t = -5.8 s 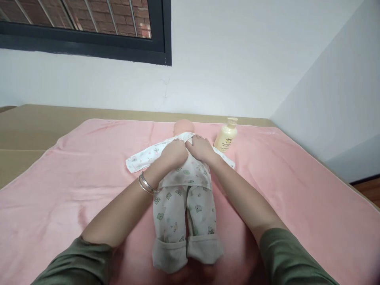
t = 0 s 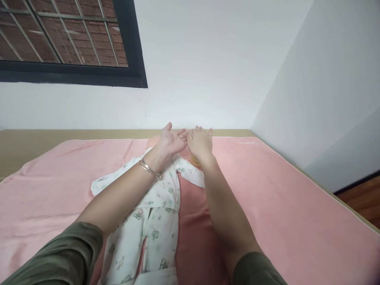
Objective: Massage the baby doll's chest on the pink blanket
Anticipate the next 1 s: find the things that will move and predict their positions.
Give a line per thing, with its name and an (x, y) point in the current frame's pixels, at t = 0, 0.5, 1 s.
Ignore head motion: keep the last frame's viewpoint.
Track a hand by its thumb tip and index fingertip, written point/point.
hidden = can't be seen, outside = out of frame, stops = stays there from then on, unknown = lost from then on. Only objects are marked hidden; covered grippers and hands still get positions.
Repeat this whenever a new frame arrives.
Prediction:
left hand: (172, 123)/(186, 128) (114, 126)/(136, 128) (69, 126)/(104, 121)

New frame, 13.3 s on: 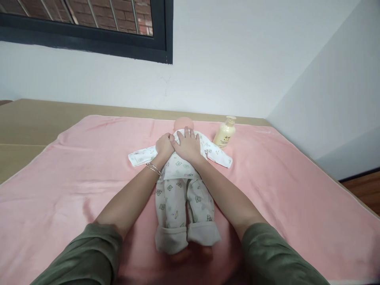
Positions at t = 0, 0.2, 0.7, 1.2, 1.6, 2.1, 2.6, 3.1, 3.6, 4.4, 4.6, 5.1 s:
left hand: (171, 135)/(174, 141) (171, 135)/(173, 142) (171, 134)/(174, 139) (170, 135)/(175, 138) (169, 135)/(174, 139) (169, 135)/(174, 138) (169, 136)/(173, 139) (183, 139)/(180, 134) (183, 141)/(180, 138) (179, 140)/(179, 141) (178, 136)/(178, 140) (175, 134)/(178, 140)
right hand: (171, 138)/(177, 132) (168, 144)/(176, 132) (182, 140)/(186, 131) (183, 137)/(183, 129) (178, 142)/(173, 136) (181, 141)/(174, 134) (174, 148)/(171, 136) (186, 136)/(190, 136) (186, 134)/(189, 139) (186, 138)/(190, 136) (186, 139)/(188, 138) (183, 145)/(188, 134)

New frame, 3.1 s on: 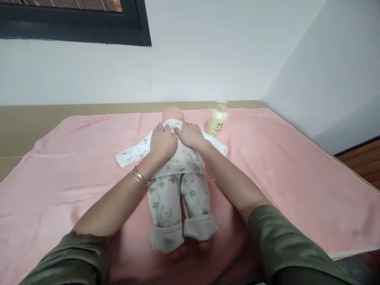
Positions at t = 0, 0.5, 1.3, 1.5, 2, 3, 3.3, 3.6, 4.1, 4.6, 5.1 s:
left hand: (171, 132)/(169, 127) (171, 133)/(169, 131) (168, 133)/(169, 134) (166, 129)/(167, 133) (162, 128)/(167, 134) (172, 134)/(172, 128) (165, 127)/(168, 129) (171, 133)/(176, 130) (170, 129)/(168, 129) (168, 126)/(168, 130) (170, 133)/(172, 136)
right hand: (174, 128)/(180, 128) (174, 126)/(179, 131) (174, 130)/(179, 128) (175, 132)/(178, 130) (172, 138)/(177, 125) (175, 127)/(179, 123) (170, 136)/(172, 126) (177, 125)/(177, 120) (175, 129)/(176, 129) (173, 133)/(173, 134) (175, 127)/(177, 128)

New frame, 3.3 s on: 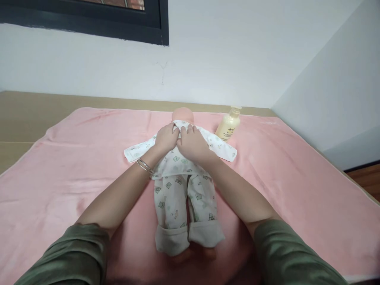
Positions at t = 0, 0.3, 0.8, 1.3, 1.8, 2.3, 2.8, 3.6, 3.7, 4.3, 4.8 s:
left hand: (176, 127)/(178, 129) (182, 133)/(186, 131) (181, 130)/(178, 129) (179, 127)/(178, 130) (181, 134)/(182, 137) (177, 128)/(178, 132) (177, 128)/(178, 131) (180, 128)/(179, 131) (180, 127)/(179, 131) (181, 131)/(181, 131) (182, 135)/(182, 135)
right hand: (181, 137)/(183, 127) (188, 126)/(188, 121) (186, 130)/(186, 130) (183, 134)/(183, 135) (186, 129)/(187, 130) (185, 130)/(186, 132) (184, 129)/(190, 129) (185, 129)/(187, 130) (184, 132)/(186, 133) (186, 131)/(188, 131) (187, 126)/(189, 128)

